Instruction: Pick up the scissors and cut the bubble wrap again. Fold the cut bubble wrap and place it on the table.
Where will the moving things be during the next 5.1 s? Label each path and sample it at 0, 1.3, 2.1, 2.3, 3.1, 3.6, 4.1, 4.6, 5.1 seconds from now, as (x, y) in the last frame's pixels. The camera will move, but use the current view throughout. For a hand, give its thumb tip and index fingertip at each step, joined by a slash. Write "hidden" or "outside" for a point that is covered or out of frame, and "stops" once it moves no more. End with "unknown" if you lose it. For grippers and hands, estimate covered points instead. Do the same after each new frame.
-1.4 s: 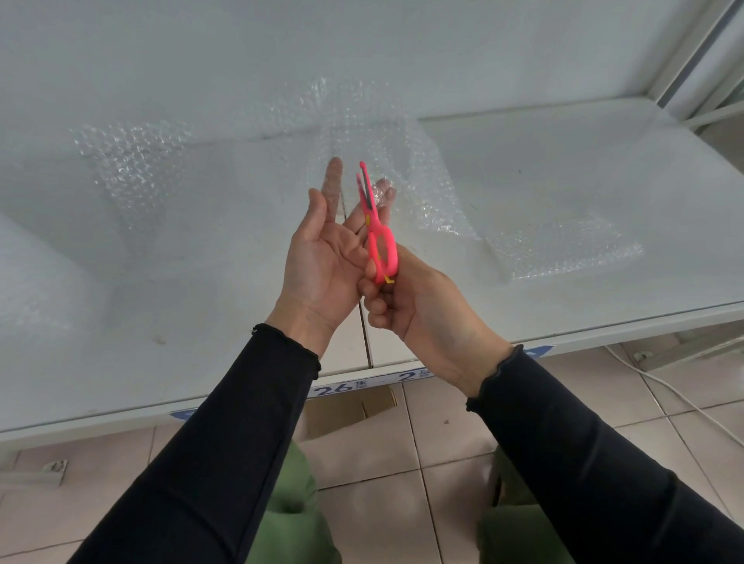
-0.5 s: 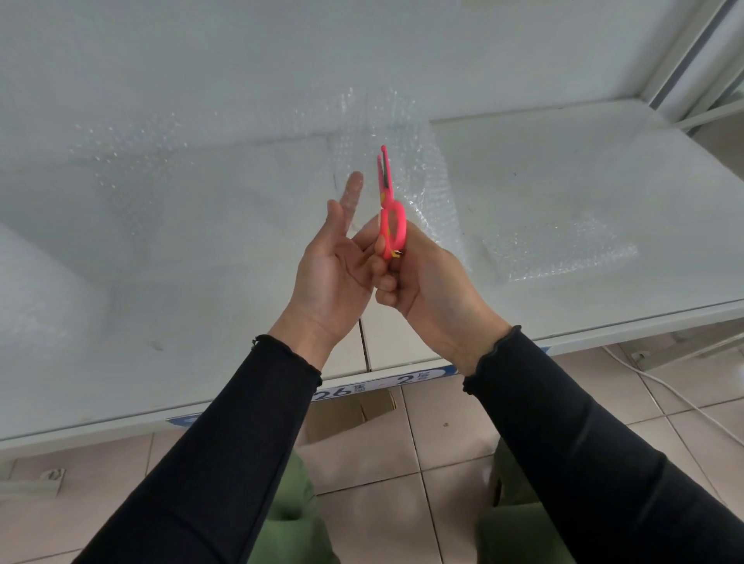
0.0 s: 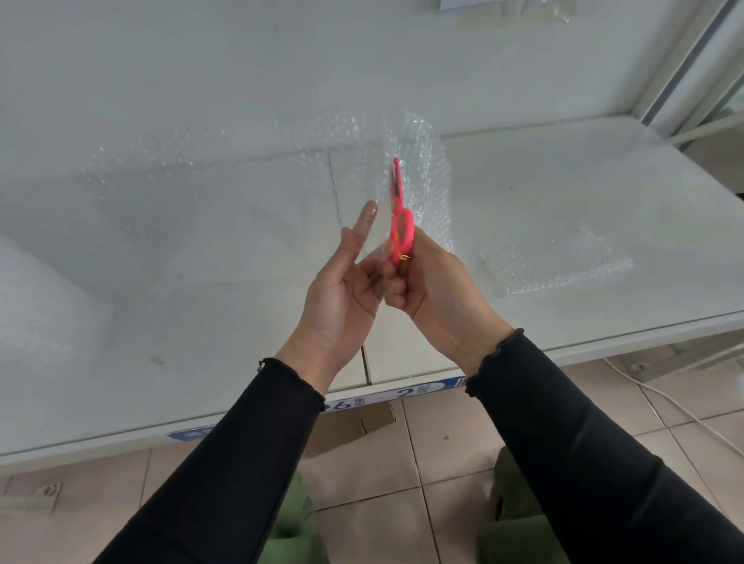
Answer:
pink scissors: (399, 210) (417, 204) (415, 198) (420, 190) (424, 182) (415, 186) (319, 307) (308, 330) (313, 334)
bubble wrap roll with unrolled length: (180, 203) (158, 202) (294, 217) (292, 218) (286, 229) (160, 224) stops
cut piece of bubble wrap: hidden (441, 205) (444, 190) (432, 190) (425, 210) (404, 240) stops
left hand: (362, 226)/(385, 208) (348, 218)/(340, 243) (392, 164)/(389, 169) (395, 164)/(394, 174) (400, 169)/(400, 185) (359, 150)/(350, 107) (307, 297)/(298, 295) (301, 324)/(284, 318) (384, 267)/(392, 256)
right hand: (397, 220)/(385, 253) (418, 233)/(413, 246) (417, 232)/(416, 256) (423, 227)/(420, 245) (424, 219)/(418, 238) (418, 224)/(415, 241) (347, 319)/(351, 309) (351, 315)/(347, 310) (406, 250)/(414, 255)

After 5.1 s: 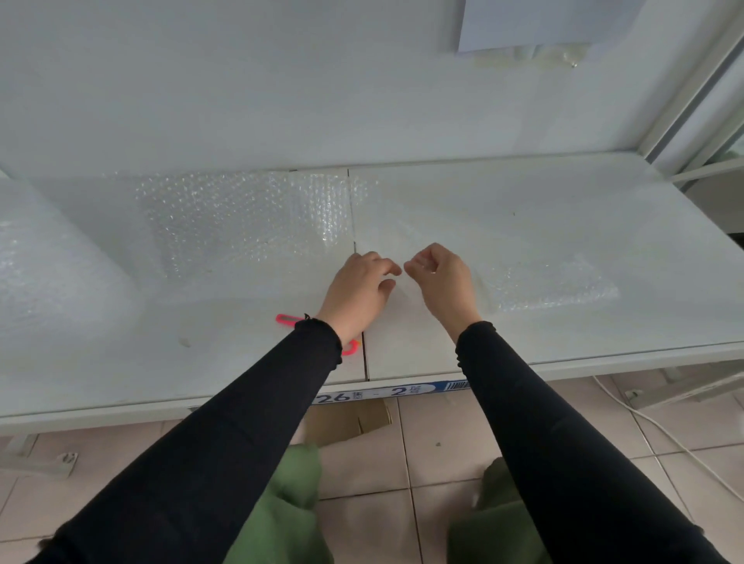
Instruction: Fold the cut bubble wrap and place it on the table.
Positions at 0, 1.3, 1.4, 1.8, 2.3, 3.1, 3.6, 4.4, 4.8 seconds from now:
cut piece of bubble wrap: (407, 250) (442, 215) (441, 218) (451, 221) (472, 220) (575, 269) (562, 285) (558, 290) (558, 291)
left hand: (388, 278)/(397, 268) (366, 212)/(381, 193) (360, 216)/(377, 197) (389, 246)/(410, 224) (415, 248)/(396, 212) (518, 272)/(529, 263) (516, 293)/(519, 281) (517, 296)/(513, 280) (516, 296)/(518, 272)
right hand: (410, 264)/(416, 269) (547, 259)/(504, 229) (529, 265)/(496, 242) (523, 209)/(539, 220) (543, 208)/(558, 209) (617, 250)/(603, 241) (599, 280)/(583, 268) (601, 282)/(579, 266) (598, 280)/(593, 264)

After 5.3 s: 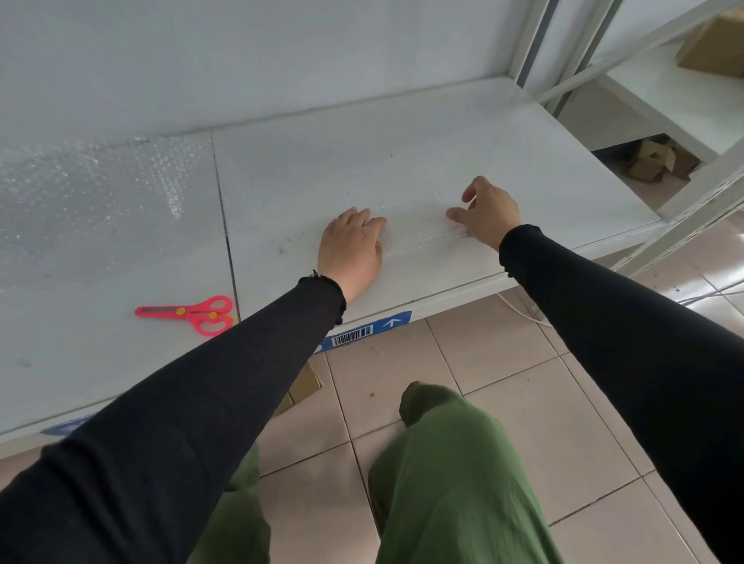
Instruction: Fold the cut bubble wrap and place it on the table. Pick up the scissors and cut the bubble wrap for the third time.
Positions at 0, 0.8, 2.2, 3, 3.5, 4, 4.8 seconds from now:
cut piece of bubble wrap: (418, 226) (420, 219) (420, 219) (413, 220) (397, 220) stops
left hand: (371, 237)/(379, 215) (383, 240)/(380, 214) (374, 241)/(391, 223) (381, 238)/(373, 231) (320, 220)/(330, 201) (207, 266)/(219, 245) (154, 322)/(156, 298)
right hand: (452, 210)/(469, 202) (454, 198)/(456, 180) (467, 202)/(457, 193) (447, 216)/(459, 217) (445, 203)/(438, 195) (319, 242)/(312, 224) (200, 317)/(214, 303)

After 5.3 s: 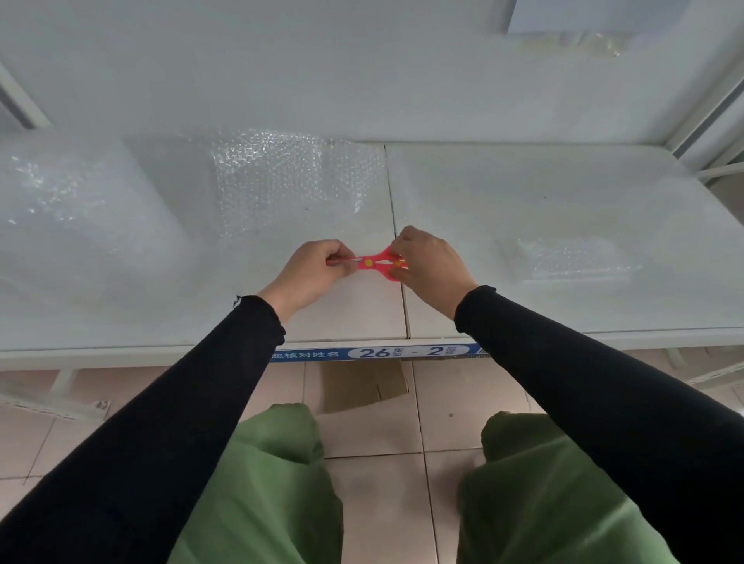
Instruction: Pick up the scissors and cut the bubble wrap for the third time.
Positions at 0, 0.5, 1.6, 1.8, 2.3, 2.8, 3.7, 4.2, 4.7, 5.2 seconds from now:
pink scissors: (370, 263) (402, 194) (476, 175) (512, 143) (533, 127) (437, 220) stops
bubble wrap roll with unrolled length: (232, 192) (226, 194) (254, 194) (259, 187) (276, 172) (264, 168) (262, 163) stops
left hand: (356, 263)/(355, 266) (291, 246)/(284, 231) (311, 245)/(302, 232) (361, 226)/(362, 255) (395, 198)/(414, 193) (386, 182)/(400, 169) (398, 183)/(413, 166) (397, 181)/(411, 162) (397, 179)/(408, 161) (404, 181)/(413, 162)
right hand: (385, 265)/(386, 257) (409, 212)/(422, 197) (473, 209)/(484, 191) (505, 181)/(522, 163) (522, 161)/(538, 149) (442, 228)/(421, 266) (432, 221)/(413, 256) (431, 222)/(418, 258) (430, 233)/(422, 260) (430, 238)/(428, 259)

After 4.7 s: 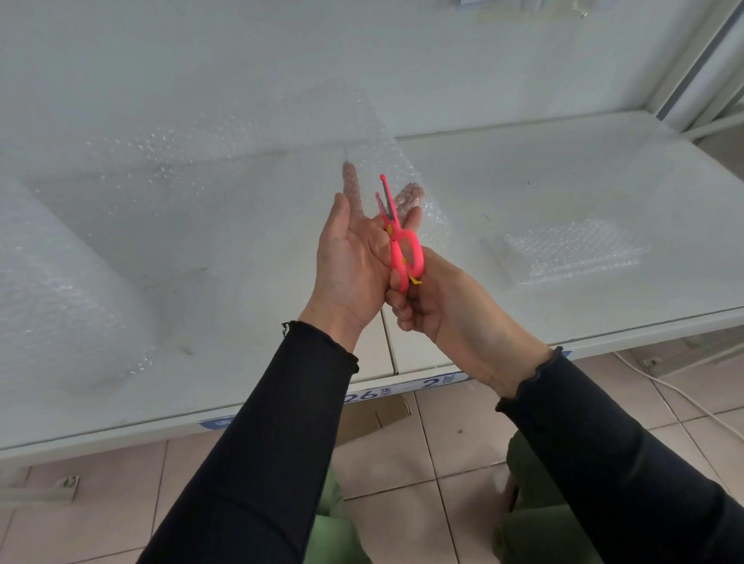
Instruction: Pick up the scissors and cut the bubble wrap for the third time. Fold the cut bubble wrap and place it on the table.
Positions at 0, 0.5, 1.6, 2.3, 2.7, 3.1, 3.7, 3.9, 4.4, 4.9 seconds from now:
pink scissors: (395, 230) (404, 232) (412, 191) (426, 159) (429, 150) (430, 143) (436, 142) (425, 167) (315, 338) (346, 348)
bubble wrap roll with unrolled length: (198, 180) (202, 182) (203, 191) (204, 197) (204, 200) (201, 200) (198, 207) (202, 225) stops
cut piece of bubble wrap: hidden hidden hidden hidden (447, 204) (446, 206) (430, 233) (452, 260) stops
left hand: (353, 188)/(365, 164) (361, 190)/(371, 165) (388, 205)/(431, 202) (393, 222)/(427, 203) (392, 234)/(399, 200) (391, 242)/(399, 206) (373, 239)/(377, 233) (366, 259)/(378, 278) (317, 314)/(303, 308) (335, 289)/(332, 271)
right hand: (401, 251)/(395, 285) (403, 256)/(403, 283) (408, 213)/(394, 247) (414, 186)/(416, 223) (421, 175)/(422, 210) (424, 165)/(423, 202) (428, 160)/(430, 199) (428, 195)/(426, 222) (343, 324)/(351, 313) (446, 286)/(445, 252)

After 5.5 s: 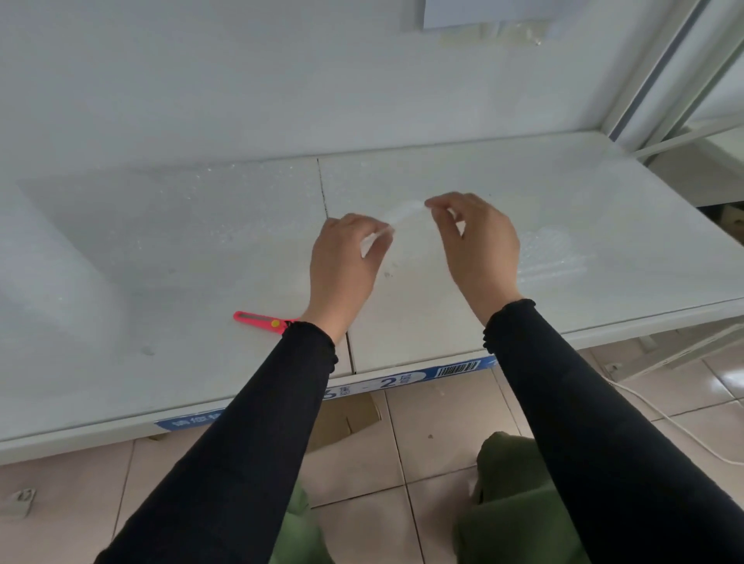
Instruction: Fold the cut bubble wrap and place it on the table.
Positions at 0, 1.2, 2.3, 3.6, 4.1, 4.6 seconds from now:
cut piece of bubble wrap: (405, 215) (297, 401) (391, 367) (434, 265) (415, 264) (415, 273)
left hand: (387, 231)/(388, 226) (224, 236)/(365, 235) (292, 277)/(334, 267) (280, 285)/(336, 256) (334, 261)/(341, 263) (336, 287)/(328, 243)
right hand: (442, 205)/(429, 207) (440, 331)/(384, 297) (447, 272)/(482, 272) (490, 249)/(455, 228) (483, 217)/(477, 239) (482, 250)/(490, 188)

